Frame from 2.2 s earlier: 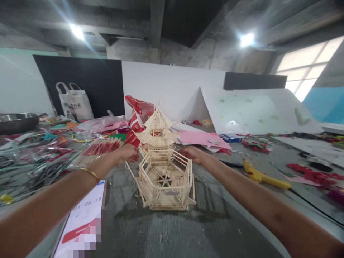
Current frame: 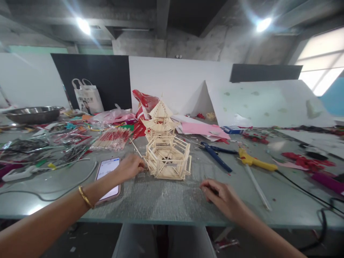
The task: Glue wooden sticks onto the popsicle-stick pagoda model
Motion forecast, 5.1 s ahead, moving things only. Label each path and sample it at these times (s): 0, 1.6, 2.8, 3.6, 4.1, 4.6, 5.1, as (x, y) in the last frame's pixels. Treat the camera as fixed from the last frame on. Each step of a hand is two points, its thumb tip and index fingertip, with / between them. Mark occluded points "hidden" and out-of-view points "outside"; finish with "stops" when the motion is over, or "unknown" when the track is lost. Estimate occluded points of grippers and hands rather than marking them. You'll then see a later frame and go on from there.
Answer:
left hand: (143, 169)/(145, 171) (151, 189)/(152, 190) (168, 154)/(167, 155) (147, 137)/(144, 138) (149, 140)/(146, 140) (145, 145)/(146, 146) (144, 142)/(144, 144)
right hand: (203, 188)/(203, 193) (192, 135)/(194, 135) (169, 157)/(168, 161) (210, 136)/(208, 139) (200, 141)/(199, 144) (181, 138)/(183, 139) (179, 133)/(181, 138)

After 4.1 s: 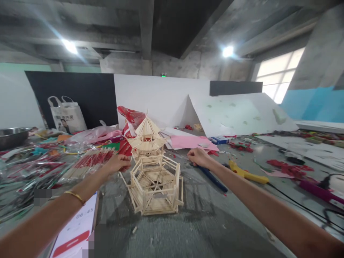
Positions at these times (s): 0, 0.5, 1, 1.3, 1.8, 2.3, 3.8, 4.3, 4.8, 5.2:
short wooden stick piece: hidden hidden hidden (161, 145) (143, 149) (134, 150) hidden hidden hidden (148, 203)
left hand: (133, 163)/(130, 163) (129, 169)/(130, 171) (128, 166)/(128, 169) (142, 146)/(143, 145) (141, 149)/(143, 153) (132, 151)/(132, 151) unknown
right hand: (189, 158)/(189, 161) (170, 155)/(173, 155) (167, 151)/(170, 155) (161, 146)/(165, 149) (142, 151)/(147, 153) (138, 149)/(140, 151) (194, 119)/(190, 124) (192, 121)/(188, 127) (197, 141)/(203, 146) (184, 166)/(184, 169)

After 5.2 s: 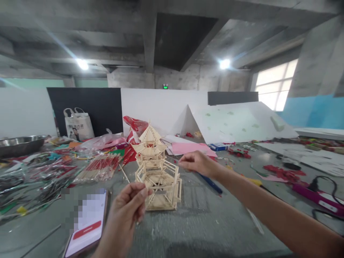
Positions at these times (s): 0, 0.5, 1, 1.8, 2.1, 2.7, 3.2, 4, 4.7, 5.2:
short wooden stick piece: (150, 191) (158, 183) (136, 166) (143, 150) (143, 152) (137, 155) hidden hidden hidden hidden
left hand: (147, 190)/(144, 189) (160, 183)/(154, 185) (137, 168)/(136, 170) (145, 151)/(145, 153) (145, 151)/(145, 154) (138, 156)/(138, 159) (133, 158)/(133, 160) (145, 159)/(145, 160) stops
right hand: (179, 165)/(180, 168) (159, 181)/(160, 184) (161, 154)/(161, 156) (144, 149)/(146, 152) (143, 151)/(145, 154) (157, 133)/(157, 136) (170, 125)/(170, 127) (172, 126)/(171, 129) (173, 128)/(172, 132) (171, 131)/(174, 137)

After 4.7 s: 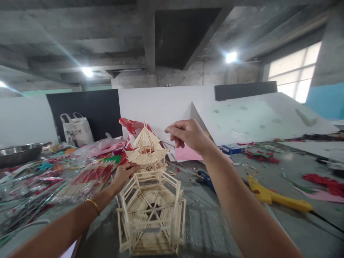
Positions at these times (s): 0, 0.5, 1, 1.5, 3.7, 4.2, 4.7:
blue long-handled cutters: (206, 180) (206, 180) (206, 180) (206, 180) (212, 181) (244, 221) (242, 248)
left hand: (139, 167)/(139, 168) (138, 168)/(138, 168) (140, 168)/(139, 170) (140, 168)/(140, 170) outside outside outside
right hand: (167, 129)/(167, 135) (164, 133)/(170, 142) (163, 139)/(167, 145) (162, 146)/(162, 149) (208, 184)/(213, 187) (235, 211)/(241, 248) unknown

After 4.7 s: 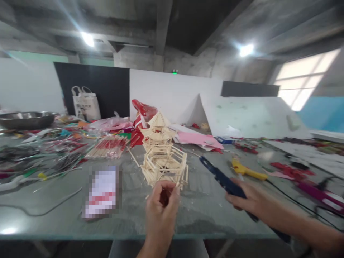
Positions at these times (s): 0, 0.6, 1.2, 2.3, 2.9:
blue long-handled cutters: (224, 187) (219, 201) (224, 201) (224, 194) (225, 174)
short wooden stick piece: (177, 186) (189, 184) (201, 178) (202, 173) (203, 153)
left hand: (178, 189)/(176, 191) (188, 185)/(183, 186) (199, 181)/(199, 184) (200, 175)/(202, 179) (200, 157)/(202, 162)

